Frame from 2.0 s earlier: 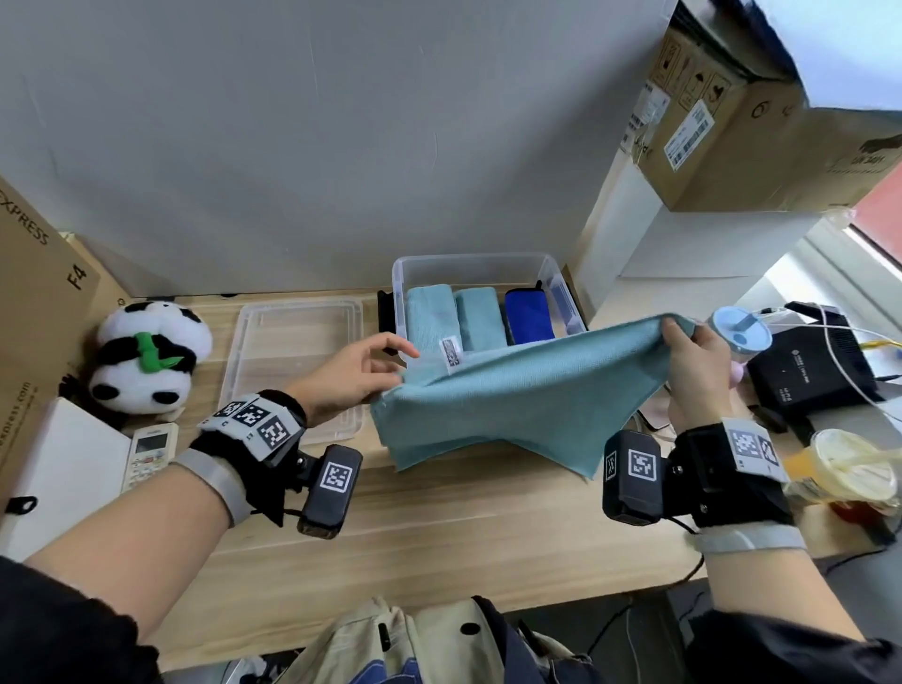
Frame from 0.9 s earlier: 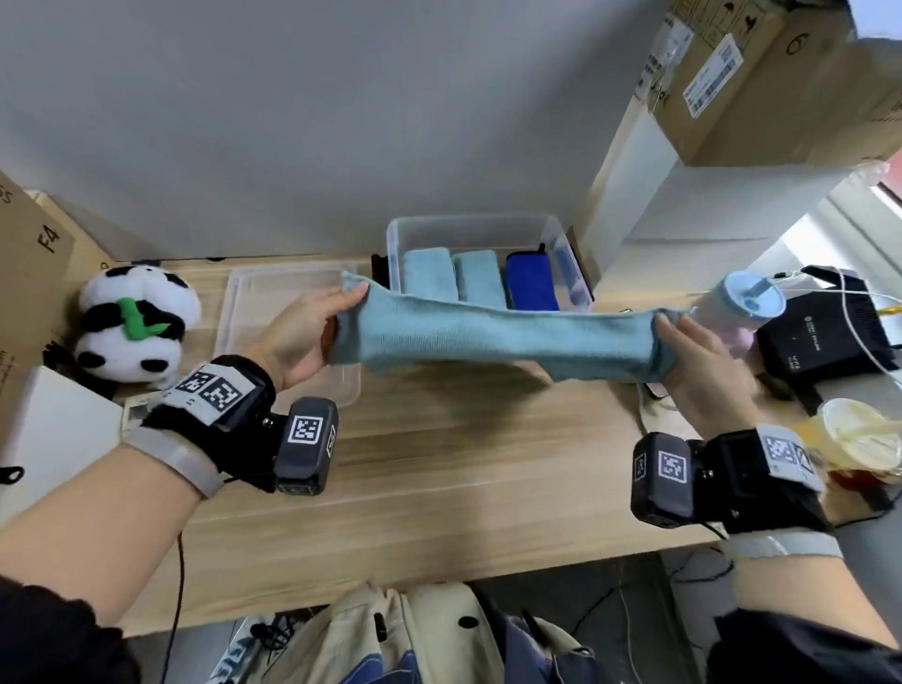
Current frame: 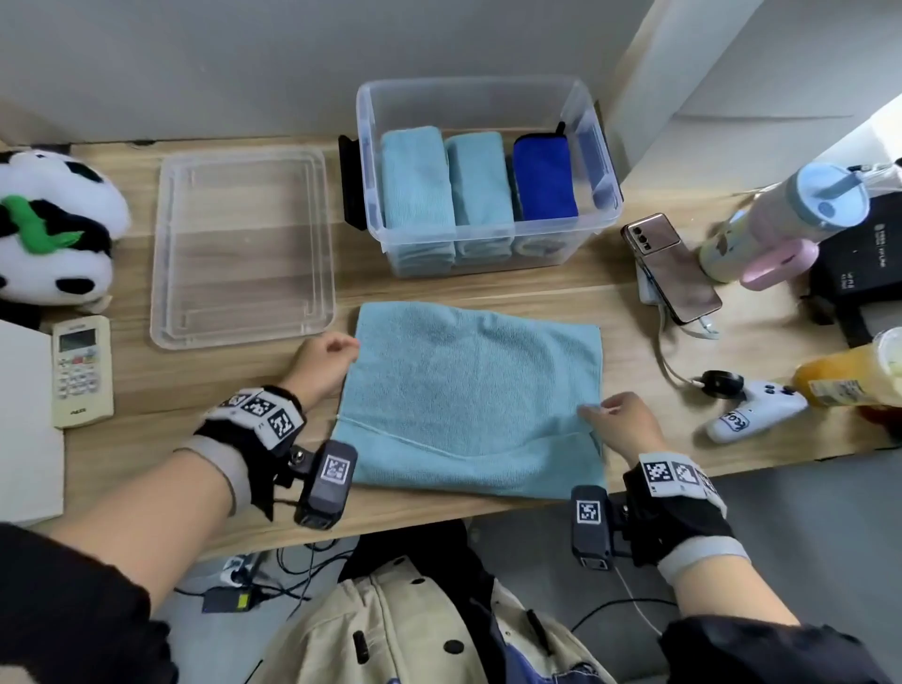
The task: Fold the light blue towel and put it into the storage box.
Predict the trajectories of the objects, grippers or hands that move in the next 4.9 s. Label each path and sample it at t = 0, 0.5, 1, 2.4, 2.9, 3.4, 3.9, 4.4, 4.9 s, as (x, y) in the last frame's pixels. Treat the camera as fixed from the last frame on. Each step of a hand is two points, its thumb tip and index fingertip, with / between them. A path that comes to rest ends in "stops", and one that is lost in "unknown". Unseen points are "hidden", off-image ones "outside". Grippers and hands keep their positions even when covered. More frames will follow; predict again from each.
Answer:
light blue towel: (472, 399) (470, 389) (461, 376) (464, 365) (463, 342) (463, 342) (468, 339) (458, 347) (479, 363)
left hand: (353, 348)/(365, 345) (366, 302)/(381, 286) (354, 317)/(355, 288) (353, 355)/(347, 357) (349, 284)/(344, 284) (348, 280)/(345, 282) (360, 285)/(361, 271) (394, 349)/(401, 328) (457, 340)/(442, 295)
right hand: (581, 410)/(599, 408) (585, 336)/(591, 332) (583, 314)/(591, 304) (587, 371)/(591, 367) (579, 302)/(580, 300) (569, 293)/(575, 296) (585, 305)/(593, 330) (557, 360)/(564, 378) (540, 331)/(518, 325)

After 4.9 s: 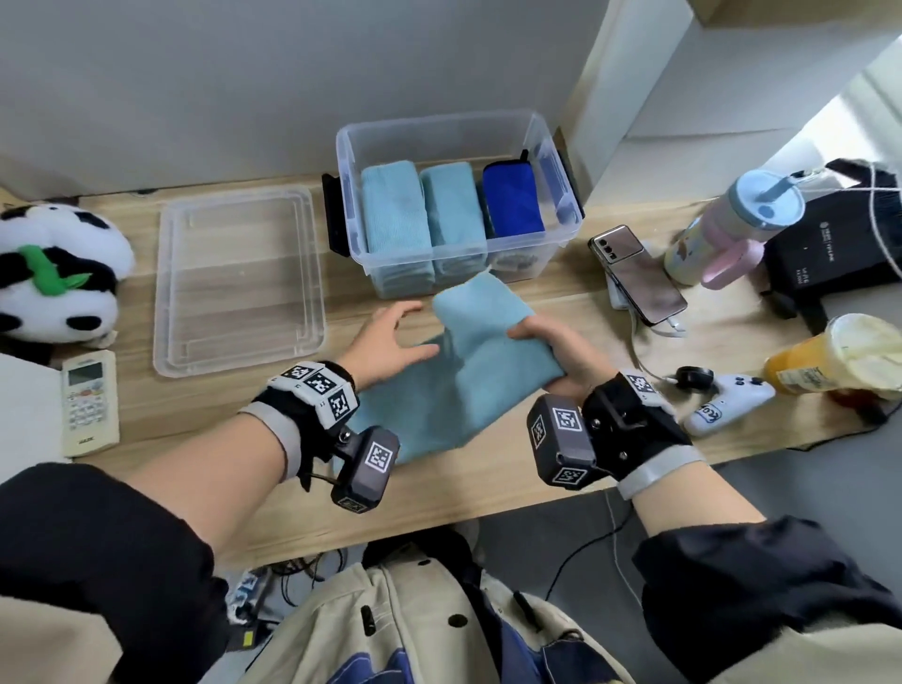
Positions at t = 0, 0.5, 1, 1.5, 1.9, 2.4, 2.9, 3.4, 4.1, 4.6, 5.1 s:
light blue towel: (458, 369) (463, 359) (440, 321) (458, 180) (454, 367) (464, 419) (462, 418) (463, 409) (463, 408) (460, 401) (463, 386)
left hand: (437, 350)/(423, 311) (435, 267)/(434, 240) (411, 225)/(410, 212) (356, 100)/(357, 97) (393, 393)/(392, 383) (391, 403)/(398, 401) (410, 394)/(420, 386) (452, 461)/(427, 469) (424, 451)/(410, 445) (437, 439)/(429, 423) (419, 414)/(418, 406)
right hand: (508, 334)/(490, 331) (521, 307)/(499, 302) (526, 276)/(523, 264) (553, 104)/(547, 77) (520, 385)/(509, 359) (512, 477)/(509, 476) (504, 458)/(496, 457) (510, 438)/(500, 431) (502, 459)/(526, 452) (490, 478)/(487, 469) (500, 411)/(509, 394)

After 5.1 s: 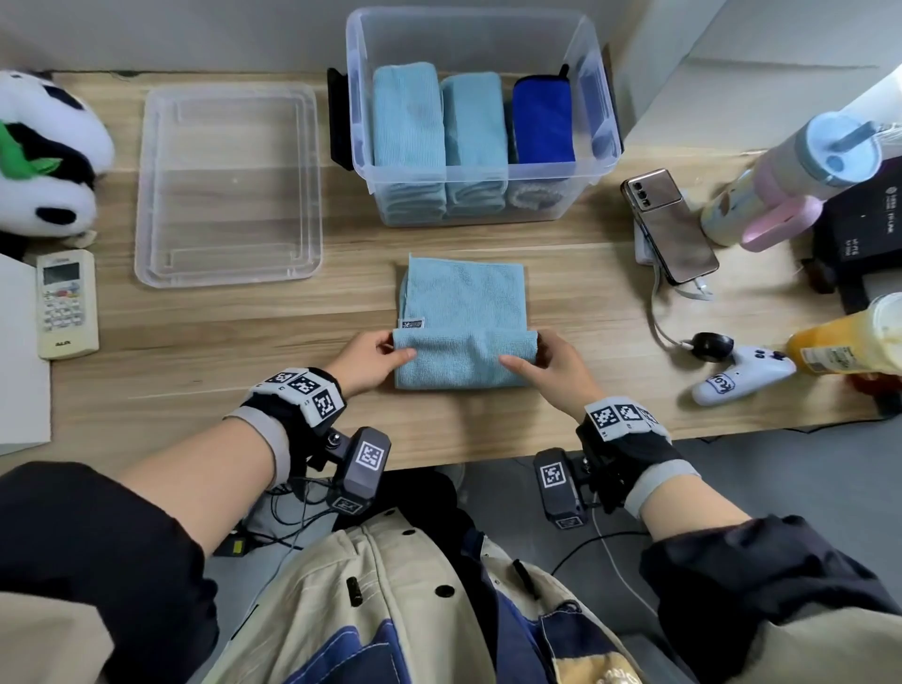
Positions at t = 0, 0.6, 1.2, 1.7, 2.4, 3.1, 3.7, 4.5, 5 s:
light blue towel: (465, 327) (461, 328) (447, 325) (449, 319) (417, 336) (398, 321) (395, 136) (498, 54) (474, 104)
left hand: (415, 352)/(416, 344) (415, 346)/(410, 349) (415, 370)/(414, 340) (399, 310)/(392, 307) (385, 299)/(357, 285) (409, 331)/(400, 314) (408, 174)/(396, 136) (372, 126)/(356, 68) (369, 128)/(347, 77)
right hand: (502, 358)/(513, 342) (495, 368)/(497, 335) (483, 347)/(476, 323) (498, 308)/(507, 282) (447, 350)/(471, 350) (416, 337)/(413, 329) (423, 138)/(415, 119) (532, 76)/(522, 79) (492, 120)/(491, 131)

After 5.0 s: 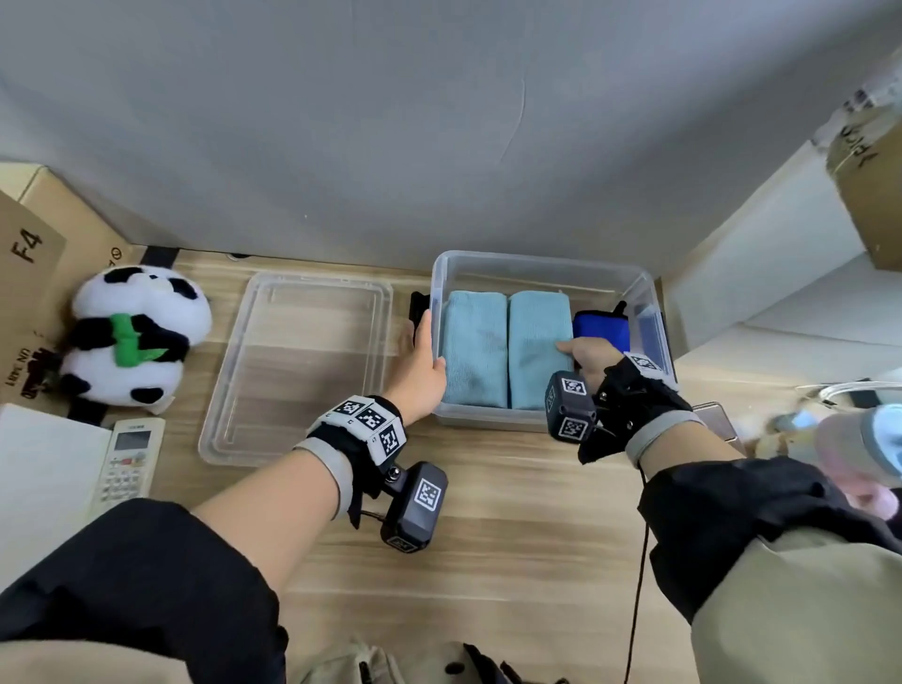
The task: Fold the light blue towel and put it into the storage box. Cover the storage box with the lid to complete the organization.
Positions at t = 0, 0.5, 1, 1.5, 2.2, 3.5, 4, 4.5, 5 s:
light blue towel: (540, 348) (476, 444) stops
clear plastic storage box: (545, 343) (545, 343) (497, 406) (470, 457) (453, 485) stops
clear plastic lid: (300, 367) (300, 367) (300, 367) (300, 367) (300, 367) (288, 188) (509, 342) (490, 380) (476, 417)
left hand: (441, 357)/(428, 309) (431, 369)/(425, 312) (376, 434)/(377, 371) (350, 482)/(346, 425) (270, 471)/(267, 483) (211, 402)/(235, 374) (347, 399)/(342, 345) (340, 438)/(348, 406) (349, 461)/(359, 427)
right hand: (553, 349)/(549, 351) (589, 348)/(586, 325) (612, 443)/(628, 395) (592, 479)/(617, 435) (489, 437)/(473, 432) (519, 388)/(501, 371) (624, 430)/(626, 385) (631, 473)/(637, 452) (608, 494)/(608, 477)

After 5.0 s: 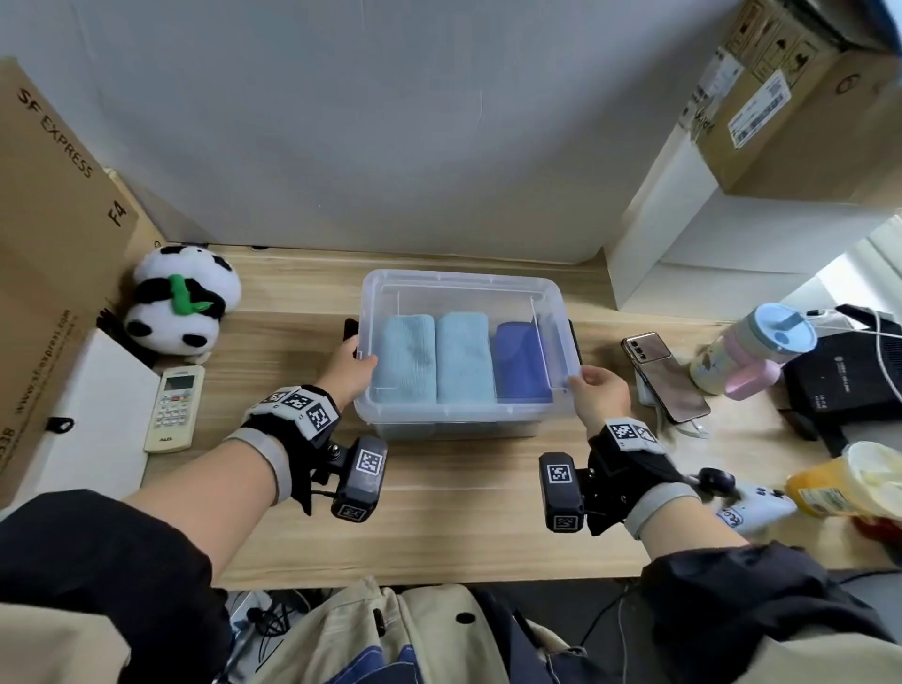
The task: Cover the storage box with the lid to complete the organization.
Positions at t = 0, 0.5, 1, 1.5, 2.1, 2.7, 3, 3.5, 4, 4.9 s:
clear plastic lid: (465, 344) (428, 345) (422, 343) (425, 351) (422, 347) stops
left hand: (370, 358)/(375, 340) (327, 361)/(334, 358) (319, 302)/(319, 307) (330, 279)/(320, 292) (328, 316)/(311, 322) (324, 342)/(319, 362) (320, 343)/(310, 358) (317, 350)/(301, 351) (326, 345)/(309, 351) (329, 352)/(313, 344)
right hand: (570, 379)/(570, 373) (529, 378)/(534, 367) (521, 303)/(519, 313) (512, 283)/(515, 299) (511, 313)/(522, 323) (510, 340)/(526, 365) (514, 344)/(528, 367) (516, 343)/(525, 364) (520, 345)/(530, 356) (520, 344)/(528, 341)

